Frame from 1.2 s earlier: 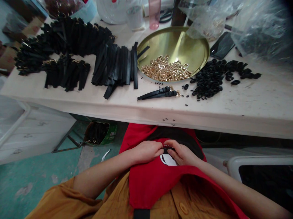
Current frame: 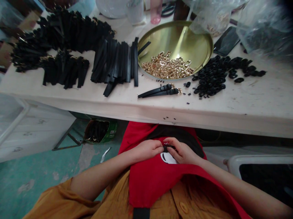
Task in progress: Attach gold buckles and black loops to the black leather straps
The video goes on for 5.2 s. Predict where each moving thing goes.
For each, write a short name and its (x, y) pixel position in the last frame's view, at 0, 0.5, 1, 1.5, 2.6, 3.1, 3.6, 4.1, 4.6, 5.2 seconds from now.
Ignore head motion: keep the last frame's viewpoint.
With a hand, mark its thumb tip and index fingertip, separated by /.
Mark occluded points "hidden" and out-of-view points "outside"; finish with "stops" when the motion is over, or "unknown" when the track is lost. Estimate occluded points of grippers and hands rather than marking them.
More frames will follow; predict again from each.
black leather strap with gold buckle: (166, 148) (167, 147) (164, 144) (164, 147) (161, 146) (163, 144) (164, 147) (164, 146) (163, 147) (166, 85)
small bunch of buckled black straps: (160, 92) (160, 92) (160, 92) (160, 92) (160, 92) (160, 92) (160, 92) (160, 92) (160, 92) (167, 92)
left hand: (164, 149)/(161, 154) (166, 149)/(162, 152) (162, 146)/(161, 149) (161, 149)/(160, 152) (160, 148)/(158, 151) (159, 146)/(155, 149) (160, 147)/(158, 146) (160, 148)/(157, 147) (162, 149)/(160, 154) (165, 94)/(161, 93)
right hand: (169, 149)/(164, 143) (170, 142)/(166, 142) (164, 148)/(161, 142) (169, 152)/(160, 147) (162, 149)/(160, 148) (165, 149)/(163, 145) (166, 149)/(166, 148) (166, 148)/(164, 146) (162, 150)/(165, 149) (170, 99)/(171, 90)

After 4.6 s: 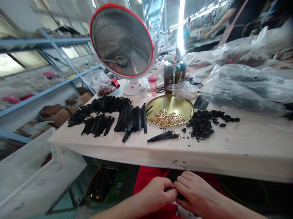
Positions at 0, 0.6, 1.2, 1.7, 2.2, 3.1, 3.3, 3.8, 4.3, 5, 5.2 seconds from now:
black leather strap with gold buckle: (176, 192) (168, 133) (137, 121) hidden hidden hidden hidden hidden hidden hidden hidden
small bunch of buckled black straps: (163, 136) (170, 138) (137, 122) (112, 122) (89, 121) hidden hidden hidden hidden hidden hidden
black leather strap: hidden hidden hidden hidden hidden (171, 148) (174, 146) (174, 141) (174, 145) (174, 160) (173, 162)
left hand: (174, 193)/(174, 200) (168, 140)/(166, 138) (133, 126)/(133, 123) unknown
right hand: (176, 198)/(179, 196) (173, 143)/(172, 136) unknown

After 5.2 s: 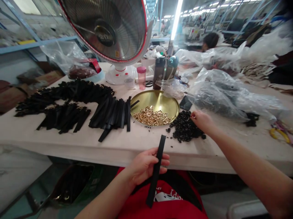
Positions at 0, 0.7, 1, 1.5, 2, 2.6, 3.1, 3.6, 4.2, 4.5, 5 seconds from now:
black leather strap: (156, 171) (150, 159) (150, 156) (163, 178) (158, 175) (154, 173) (154, 176) (151, 161) (155, 167) (159, 169) (154, 155)
small black loop: hidden hidden (183, 133) hidden hidden (155, 165) (156, 168) (164, 154) (163, 162) (165, 166) hidden
left hand: (162, 164)/(166, 153) (149, 145)/(153, 143) (148, 142)/(153, 140) (163, 173)/(174, 170) (159, 174)/(169, 170) (149, 158)/(152, 157) (153, 161)/(157, 157) (154, 157)/(159, 159) (158, 168)/(158, 173) (161, 171)/(161, 177) (155, 156)/(156, 151)
right hand: (191, 118)/(191, 117) (194, 114)/(192, 116) (184, 130)/(182, 130) (164, 161)/(159, 157) (161, 163)/(155, 158) (155, 165)/(152, 164) (156, 168)/(153, 167) (166, 153)/(164, 150) (163, 163)/(163, 160) (166, 163)/(166, 162) (156, 154)/(155, 155)

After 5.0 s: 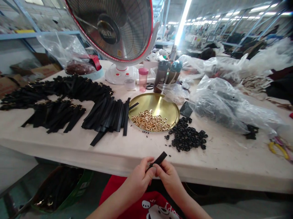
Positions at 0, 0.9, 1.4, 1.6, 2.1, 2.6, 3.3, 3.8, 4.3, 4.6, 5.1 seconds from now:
black leather strap: (152, 166) (144, 154) (142, 152) (139, 160) (147, 169) (150, 169) (149, 174) (150, 174) (151, 173) (153, 173) (154, 171)
gold buckle: hidden (167, 124) (155, 141) (149, 160) (160, 156) (159, 162) (151, 171) (152, 173) (153, 169) (156, 173) (154, 171)
left hand: (153, 167)/(154, 160) (146, 153)/(148, 160) (147, 150)/(148, 152) (148, 156)/(146, 161) (149, 168)/(152, 171) (150, 173)/(152, 170) (153, 176)/(152, 181) (153, 176)/(152, 180) (154, 174)/(153, 182) (156, 177)/(156, 184) (155, 175)/(155, 183)
right hand: (154, 166)/(153, 165) (167, 125)/(168, 127) (156, 140)/(156, 142) (149, 162)/(149, 160) (162, 157)/(160, 151) (162, 162)/(160, 155) (155, 174)/(154, 173) (156, 169)/(155, 173) (157, 170)/(159, 174) (160, 168)/(162, 176) (159, 172)/(161, 174)

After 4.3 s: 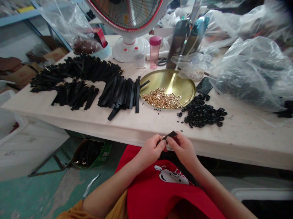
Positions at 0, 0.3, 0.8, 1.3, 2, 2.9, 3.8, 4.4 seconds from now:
black leather strap: (163, 141) (165, 141) (165, 140) (168, 144) (167, 142) (166, 134) (168, 141) (165, 142)
gold buckle: (164, 138) (167, 141) (166, 139) (169, 145) (168, 140) hidden (168, 141) (169, 141)
small black loop: hidden hidden hidden hidden hidden (190, 121) (177, 139) (171, 144)
left hand: (166, 141)/(165, 148) (167, 143)/(167, 149) (166, 142)/(167, 149) (169, 147)/(168, 154) (168, 144)/(167, 150) (170, 133)/(171, 136) (168, 144)/(171, 136) (167, 142)/(165, 140)
right hand: (168, 139)/(170, 142) (172, 136)/(173, 144) (170, 140)/(172, 142) (172, 143)/(171, 145) (171, 142)/(171, 144) (190, 123)/(190, 124) (174, 141)/(173, 139) (171, 143)/(168, 143)

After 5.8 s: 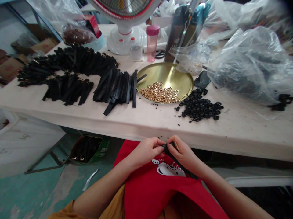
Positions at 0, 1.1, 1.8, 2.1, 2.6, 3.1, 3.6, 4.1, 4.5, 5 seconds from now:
black leather strap: (165, 148) (165, 148) (166, 155) (168, 159) stops
gold buckle: (173, 144) (174, 144) (176, 152) (181, 157) (181, 155) (182, 157) (178, 156) (178, 155) (177, 156) hidden
small black loop: (168, 148) (169, 149) (169, 155) (170, 160) (170, 157) (170, 161) hidden hidden hidden hidden
left hand: (162, 150)/(167, 147) (165, 153)/(164, 157) (167, 158)/(164, 166) (167, 161)/(164, 170) (169, 157)/(165, 164) (168, 161)/(161, 170) (168, 164)/(165, 168) (167, 161)/(163, 171) (168, 164)/(165, 171) (168, 164)/(165, 171)
right hand: (168, 146)/(168, 146) (170, 145)/(169, 146) (171, 154)/(166, 151) (172, 158)/(164, 152) (172, 155)/(171, 155) (171, 157)/(165, 154) (169, 156)/(162, 147) (169, 156)/(161, 148) (168, 156)/(161, 149) (173, 153)/(166, 145)

